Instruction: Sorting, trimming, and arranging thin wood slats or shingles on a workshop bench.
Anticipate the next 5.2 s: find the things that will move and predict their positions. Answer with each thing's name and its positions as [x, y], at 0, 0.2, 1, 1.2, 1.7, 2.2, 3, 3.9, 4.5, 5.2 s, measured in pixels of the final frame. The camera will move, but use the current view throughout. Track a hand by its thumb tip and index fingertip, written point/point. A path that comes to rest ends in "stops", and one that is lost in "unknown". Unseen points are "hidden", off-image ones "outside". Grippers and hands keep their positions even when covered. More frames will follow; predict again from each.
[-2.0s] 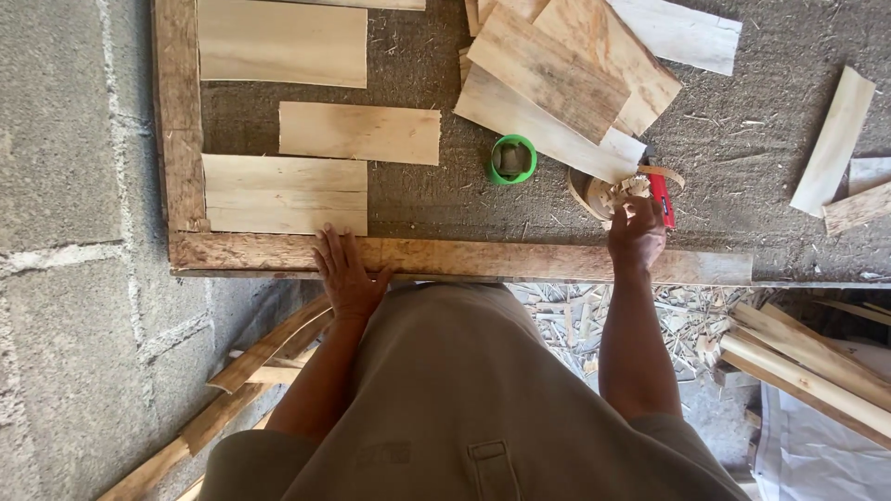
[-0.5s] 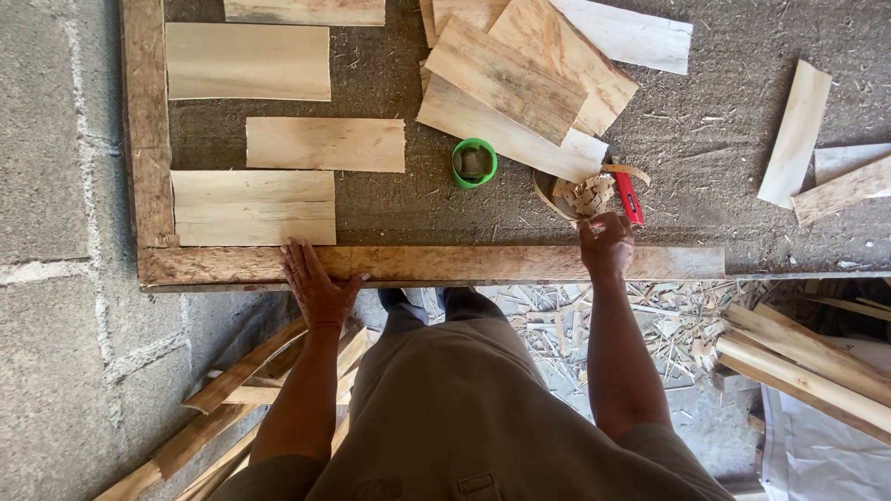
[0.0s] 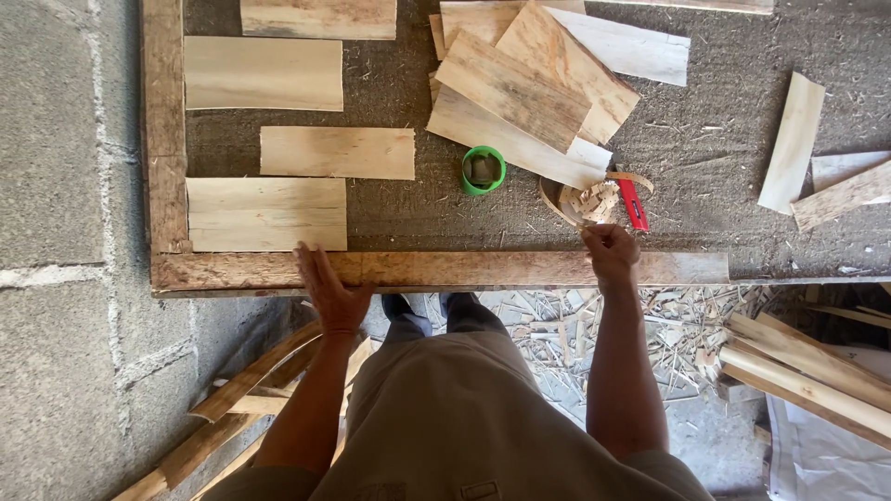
small strip of brown paper tape: [586, 228] [555, 226] [480, 177] [476, 169] [470, 164] [476, 169] [468, 165] [465, 167] [451, 163] [378, 184]
left hand: [380, 275]/[315, 242] [429, 253]/[404, 226] [473, 175]/[469, 181] [470, 169]/[465, 175] [473, 161]/[434, 162] [471, 159]/[432, 161] [461, 161]/[443, 148] [459, 162]/[440, 144] [442, 162]/[425, 150] [377, 184]/[361, 177]
right hand: [584, 233]/[587, 232] [547, 225]/[553, 224] [491, 173]/[492, 171] [488, 162]/[493, 156] [485, 159]/[491, 149] [490, 168]/[500, 159] [482, 155]/[490, 142] [501, 182]/[474, 160] [495, 185]/[473, 160] [385, 179]/[386, 184]

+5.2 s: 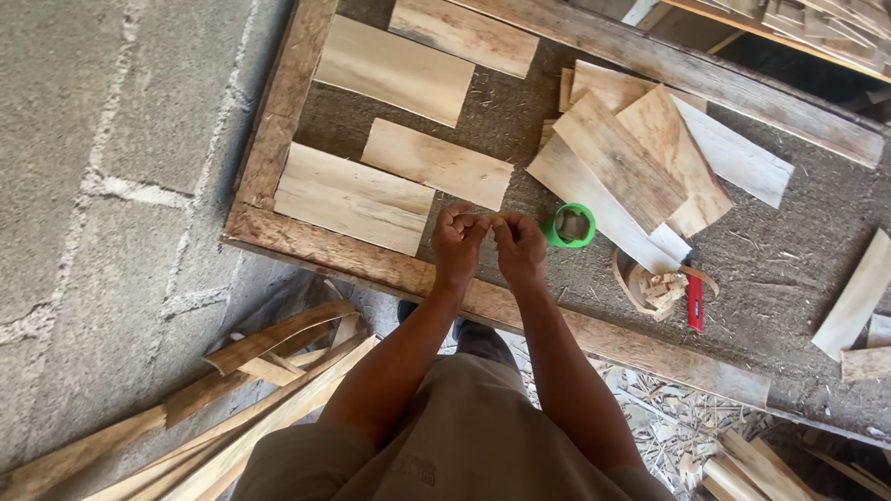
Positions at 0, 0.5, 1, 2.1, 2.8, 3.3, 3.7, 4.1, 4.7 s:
small strip of brown paper tape: [486, 220] [496, 221] [483, 222] [395, 201] [350, 204] [277, 179] [283, 176] stops
left hand: [485, 220]/[470, 206] [411, 229]/[402, 222] [354, 225]/[327, 207] [326, 180]/[285, 163] [345, 199]/[349, 200] [278, 174]/[276, 175] stops
right hand: [497, 219]/[494, 222] [496, 218]/[496, 219] [488, 220]/[487, 221] [391, 200]/[394, 201] [358, 199]/[359, 201] [364, 236]/[358, 204] stops

